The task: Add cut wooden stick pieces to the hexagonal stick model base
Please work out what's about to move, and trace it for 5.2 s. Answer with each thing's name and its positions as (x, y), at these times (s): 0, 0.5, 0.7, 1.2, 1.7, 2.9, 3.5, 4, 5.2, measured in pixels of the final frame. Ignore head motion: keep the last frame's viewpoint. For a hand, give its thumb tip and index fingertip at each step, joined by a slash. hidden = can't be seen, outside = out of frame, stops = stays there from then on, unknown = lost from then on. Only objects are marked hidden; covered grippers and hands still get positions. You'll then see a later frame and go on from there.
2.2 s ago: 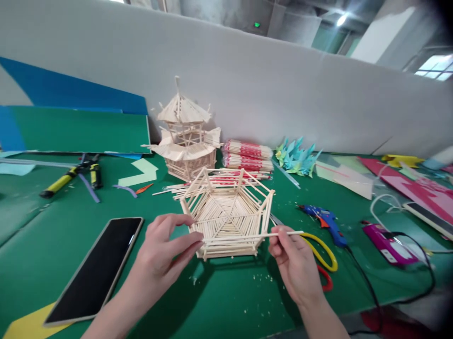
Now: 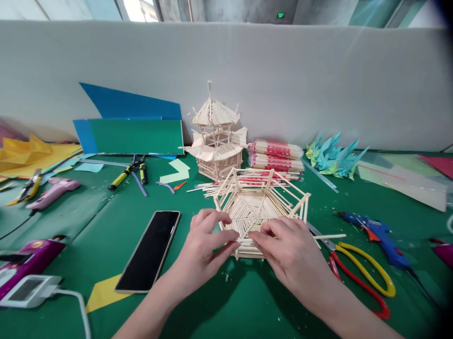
wooden stick: (290, 238) (290, 238) (290, 240) (290, 239) (291, 241) (292, 243) (291, 242) (291, 242) (302, 238)
left hand: (233, 240)/(240, 241) (234, 237)/(241, 240) (234, 237)/(241, 241) (234, 237)/(241, 240) (233, 238)/(241, 241) (232, 241)/(238, 240) (231, 241)/(238, 240) (230, 238)/(239, 241) (300, 241)/(300, 246)
right hand: (261, 241)/(251, 242) (305, 241)/(295, 222) (360, 256)/(353, 253) (312, 237)/(308, 239) (310, 239)/(307, 241) (308, 241)/(306, 243) (320, 237)/(313, 240) (319, 238)/(312, 240) (319, 234)/(315, 236)

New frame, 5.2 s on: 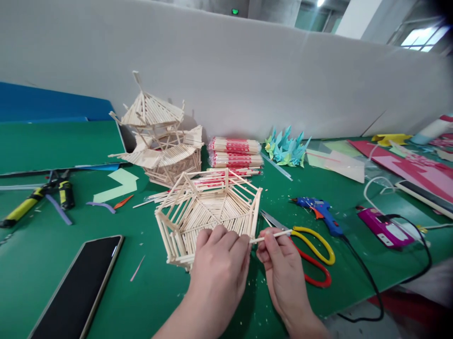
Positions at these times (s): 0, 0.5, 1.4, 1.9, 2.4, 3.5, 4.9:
left hand: (247, 247)/(251, 250) (246, 249)/(252, 244) (246, 244)/(249, 248) (245, 252)/(245, 260) (244, 248)/(246, 254) (246, 244)/(249, 250) (246, 247)/(247, 257)

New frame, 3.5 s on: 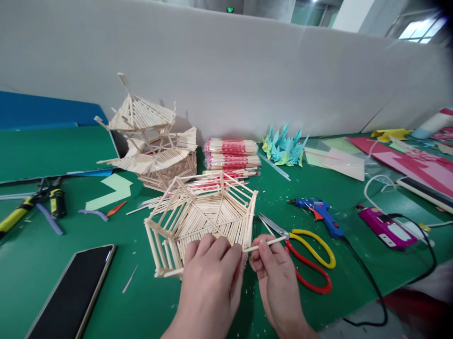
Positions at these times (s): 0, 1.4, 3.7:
wooden stick: (245, 250) (246, 253) (262, 289)
left hand: (240, 254)/(243, 260) (239, 257)/(241, 267) (255, 306)/outside
right hand: (260, 241)/(257, 242) (260, 243)/(258, 243) (316, 248)/(313, 248)

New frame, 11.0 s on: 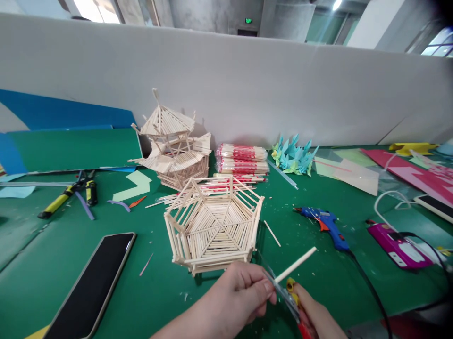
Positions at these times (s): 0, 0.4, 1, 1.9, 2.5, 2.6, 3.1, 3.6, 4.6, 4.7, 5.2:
wooden stick: (279, 279) (279, 266) (283, 272) (274, 277) (243, 290) (245, 293) (236, 291) (227, 277) (223, 259) stops
scissors with red and yellow handles: (291, 303) (294, 296) (302, 301) (314, 275) (300, 252) stops
left hand: (280, 282)/(276, 305) (281, 268)/(277, 290) (279, 277)/(284, 300) (277, 278)/(278, 303) (264, 295)/(273, 287) (264, 294)/(272, 287) (255, 290)/(259, 280) (229, 293)/(236, 285) (215, 256)/(224, 268) (215, 256)/(223, 273) (215, 254)/(220, 285)
right hand: (285, 281)/(285, 309) (290, 276)/(290, 306) (295, 309)/(296, 304) (306, 288)/(305, 280) (313, 250)/(313, 243) (313, 245)/(314, 239) (269, 295)/(264, 290) (261, 271)/(258, 271) (249, 265)/(254, 252) stops

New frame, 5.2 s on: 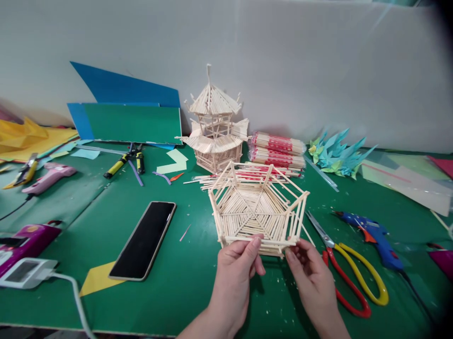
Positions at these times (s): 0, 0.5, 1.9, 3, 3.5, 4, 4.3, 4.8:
wooden stick: (260, 241) (257, 238) (256, 239) (256, 238) (257, 240) (228, 238) stops
left hand: (259, 236)/(265, 265) (262, 235)/(265, 257) (260, 235)/(263, 243) (270, 237)/(271, 239) (268, 238)/(272, 244) (252, 237)/(251, 245) (253, 240)/(254, 246) (257, 240)/(254, 245)
right hand: (287, 252)/(289, 243) (290, 250)/(288, 240) (289, 243)/(288, 241) (288, 245)/(289, 244) (304, 251)/(311, 248) (229, 244)/(227, 241) (226, 241)/(228, 246) (222, 237)/(227, 252)

